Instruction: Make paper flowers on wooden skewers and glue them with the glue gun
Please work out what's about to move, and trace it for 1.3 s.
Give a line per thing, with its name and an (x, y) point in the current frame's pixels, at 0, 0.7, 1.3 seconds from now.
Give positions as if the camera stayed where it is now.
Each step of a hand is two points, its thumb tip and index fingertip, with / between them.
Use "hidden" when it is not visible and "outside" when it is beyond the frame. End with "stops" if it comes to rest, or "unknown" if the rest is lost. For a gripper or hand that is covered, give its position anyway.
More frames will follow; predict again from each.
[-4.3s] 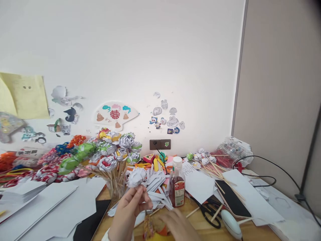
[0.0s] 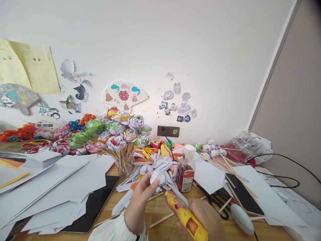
white paper flower: (158, 177) (151, 173) (161, 178)
yellow glue gun: (187, 217) (181, 217) (181, 220)
left hand: (159, 176)/(161, 173) (151, 172)/(155, 169) (160, 179)/(159, 167)
right hand: (179, 216)/(189, 220) (192, 225)/(182, 208) (182, 204)/(174, 203)

